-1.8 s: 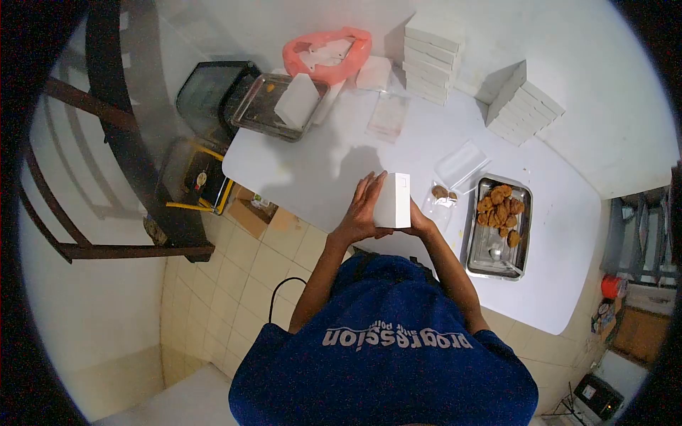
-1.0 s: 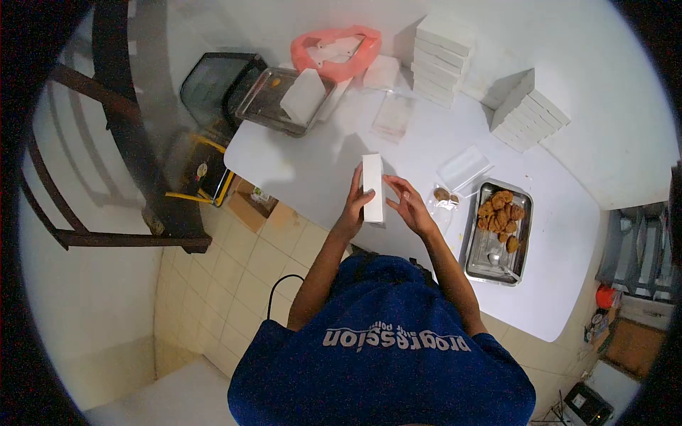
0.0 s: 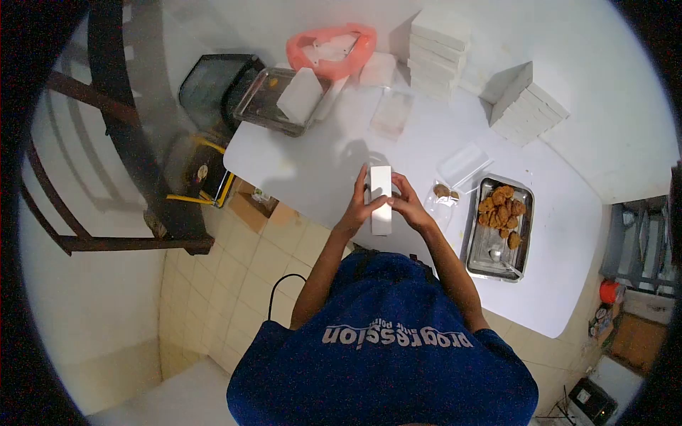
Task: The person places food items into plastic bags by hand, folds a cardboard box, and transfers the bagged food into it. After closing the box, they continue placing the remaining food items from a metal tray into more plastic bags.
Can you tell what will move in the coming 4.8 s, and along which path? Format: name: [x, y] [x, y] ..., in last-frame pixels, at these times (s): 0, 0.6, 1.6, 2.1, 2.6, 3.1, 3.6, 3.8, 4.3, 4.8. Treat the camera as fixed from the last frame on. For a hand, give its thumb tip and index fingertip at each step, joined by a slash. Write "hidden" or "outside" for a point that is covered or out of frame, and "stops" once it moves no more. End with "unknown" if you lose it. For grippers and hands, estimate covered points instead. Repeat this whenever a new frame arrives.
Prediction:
white cardboard box: [380, 199] [378, 199] [384, 192] [385, 191] [384, 190] [391, 173] [398, 170] [402, 172] [397, 169] [380, 171]
left hand: [383, 194]/[365, 162] [364, 184]/[356, 161] [343, 172]/[362, 173] [347, 173]/[364, 173] [337, 173]/[355, 172] [371, 193]/[366, 174] [384, 201]/[375, 171] [393, 206]/[380, 165] [398, 205]/[383, 160] [385, 185]/[370, 154]
right hand: [388, 198]/[388, 172] [399, 196]/[394, 167] [419, 178]/[400, 178] [418, 174]/[400, 173] [422, 170]/[402, 168] [428, 167]/[410, 161] [429, 170]/[413, 161] [419, 171]/[413, 158] [408, 166]/[415, 149] [389, 177]/[397, 151]

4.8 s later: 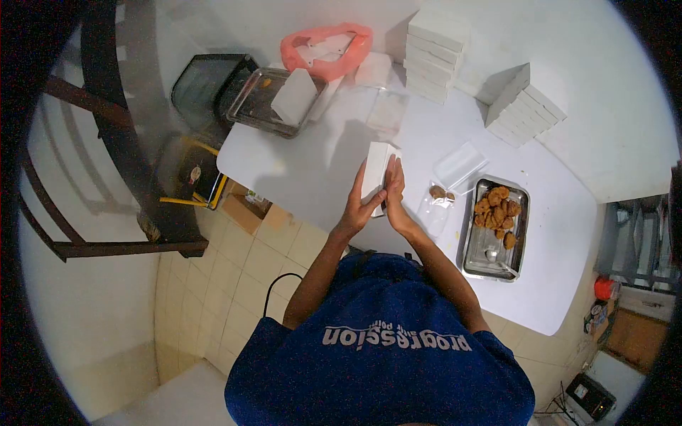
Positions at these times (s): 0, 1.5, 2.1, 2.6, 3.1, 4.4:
white cardboard box: [377, 174] [345, 189] stops
left hand: [384, 189]/[367, 158] [350, 174]/[347, 151] [368, 177]/[380, 150] [333, 158]/[338, 134] [318, 160]/[325, 155] [386, 172]/[386, 164]
right hand: [388, 181]/[395, 154] [360, 184]/[370, 154] [360, 173]/[386, 140] [354, 183]/[353, 163] [327, 188]/[329, 164] [400, 173]/[397, 167]

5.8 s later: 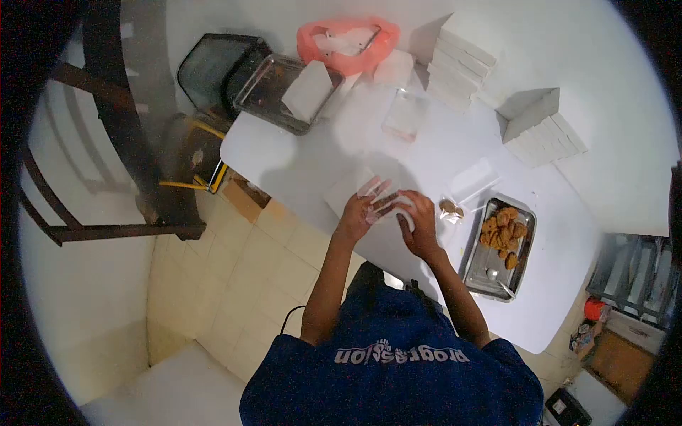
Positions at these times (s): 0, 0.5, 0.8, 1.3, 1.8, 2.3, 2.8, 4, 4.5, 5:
small clear plastic bag: [384, 202] [436, 237] [448, 255] [450, 269] [456, 267] [459, 272] [446, 268] [449, 275] [452, 276] [450, 282]
left hand: [373, 192]/[378, 177] [430, 235]/[434, 216] [447, 255]/[451, 240] [437, 260]/[444, 251] [472, 293]/[458, 267] [450, 276]/[447, 271] [456, 275]/[446, 270] [448, 275]/[444, 270] [448, 274]/[442, 271] [440, 277]/[436, 274]
right hand: [400, 213]/[398, 202] [459, 245]/[449, 239] [465, 256]/[457, 256] [469, 260]/[463, 266] [475, 257]/[471, 267] [479, 266]/[476, 257] [467, 267]/[461, 262] [457, 273]/[451, 271] [464, 274]/[458, 275] [462, 280]/[473, 268]

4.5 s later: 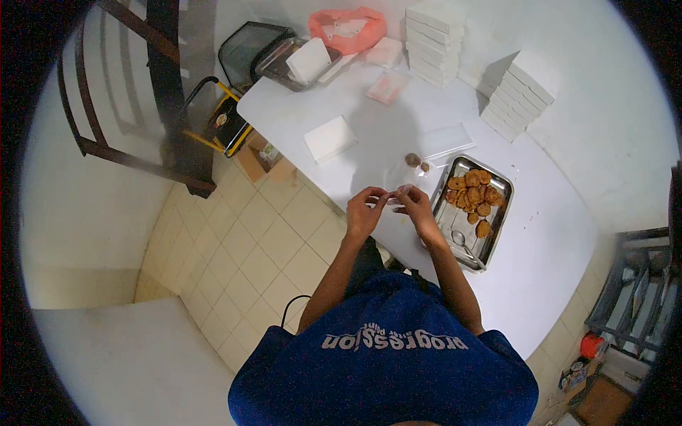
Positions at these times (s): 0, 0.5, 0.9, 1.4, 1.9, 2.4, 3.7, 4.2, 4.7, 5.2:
small clear plastic bag: [390, 195] [386, 198] [377, 202] [380, 206] [379, 204] [370, 194] [359, 184] [365, 194] [370, 204] [372, 213]
left hand: [387, 194]/[383, 191] [378, 194]/[374, 190] [373, 197]/[369, 194] [378, 200]/[377, 195] [385, 198]/[382, 192] [384, 202]/[380, 185] [350, 168]/[353, 165] [375, 193]/[367, 180] [375, 206]/[374, 190] [372, 214]/[373, 199]
right hand: [400, 189]/[396, 193] [397, 195]/[407, 181] [380, 221]/[382, 201] [375, 236]/[378, 208] [369, 229]/[370, 198] [365, 219]/[368, 183] [427, 174]/[384, 170] [364, 224]/[360, 191] [366, 233]/[363, 201] [366, 242]/[363, 217]

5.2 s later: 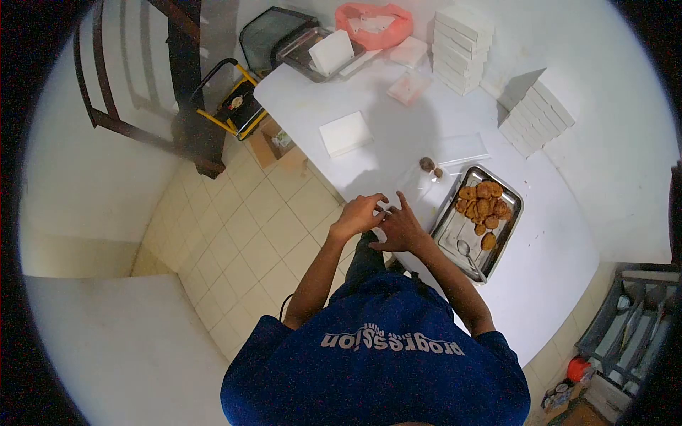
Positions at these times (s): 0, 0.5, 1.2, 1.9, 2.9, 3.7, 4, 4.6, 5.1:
small clear plastic bag: [382, 214] [384, 220] [381, 207] [387, 196] [389, 193] [386, 198] stops
metal spoon: [468, 253] [468, 253] [468, 253] [468, 251] [491, 188] [478, 191] [472, 205] [470, 192] [468, 181]
left hand: [382, 215]/[384, 200] [379, 223]/[384, 207] [377, 201]/[383, 196] [377, 200]/[386, 185] [378, 198]/[386, 184] [374, 205]/[383, 190] stops
right hand: [372, 243]/[372, 217] [375, 251]/[372, 224] [381, 228]/[381, 216] [475, 258]/[482, 254] [500, 188]/[500, 184] [485, 190]/[481, 183] [485, 208]/[479, 203] [487, 195]/[480, 186] [472, 189]/[474, 181]

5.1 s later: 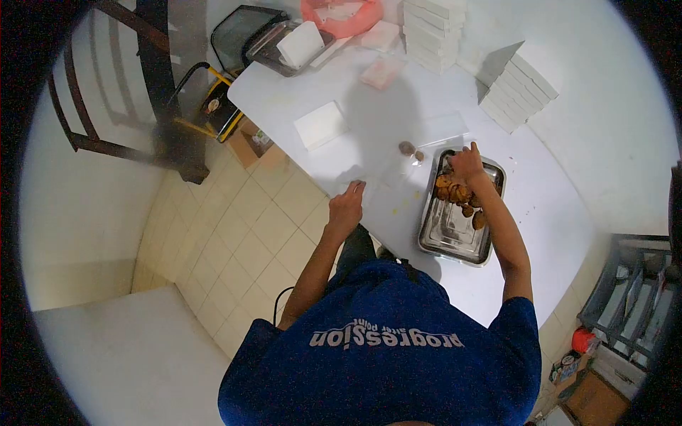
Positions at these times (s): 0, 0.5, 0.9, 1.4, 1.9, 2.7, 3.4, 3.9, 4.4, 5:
small clear plastic bag: [367, 191] [369, 190] [371, 188] [394, 189] [395, 188] [389, 184] [389, 183] [371, 181] [352, 181] [337, 181]
metal spoon: [449, 166] [451, 169] [450, 172] [420, 193] [414, 192] [404, 189] [403, 187] [423, 170] [427, 184] [438, 194]
fried food piece: hidden hidden [444, 176] [411, 196] [407, 195] [398, 191] [386, 187] [376, 184] [358, 187] [346, 185]
left hand: [354, 200]/[361, 181] [358, 202]/[365, 181] [361, 201]/[367, 181] [387, 198]/[390, 182] [394, 202]/[397, 183] [390, 199]/[391, 175] [392, 197]/[392, 178] [374, 194]/[374, 163] [348, 192]/[348, 163] [335, 189]/[335, 163]
right hand: [454, 172]/[456, 163] [453, 172]/[460, 162] [452, 173]/[468, 162] [420, 193]/[439, 185] [412, 189]/[429, 174] [412, 178]/[419, 169] [403, 186]/[417, 172] [441, 171]/[445, 168] [440, 186]/[445, 185] [447, 193]/[453, 193]

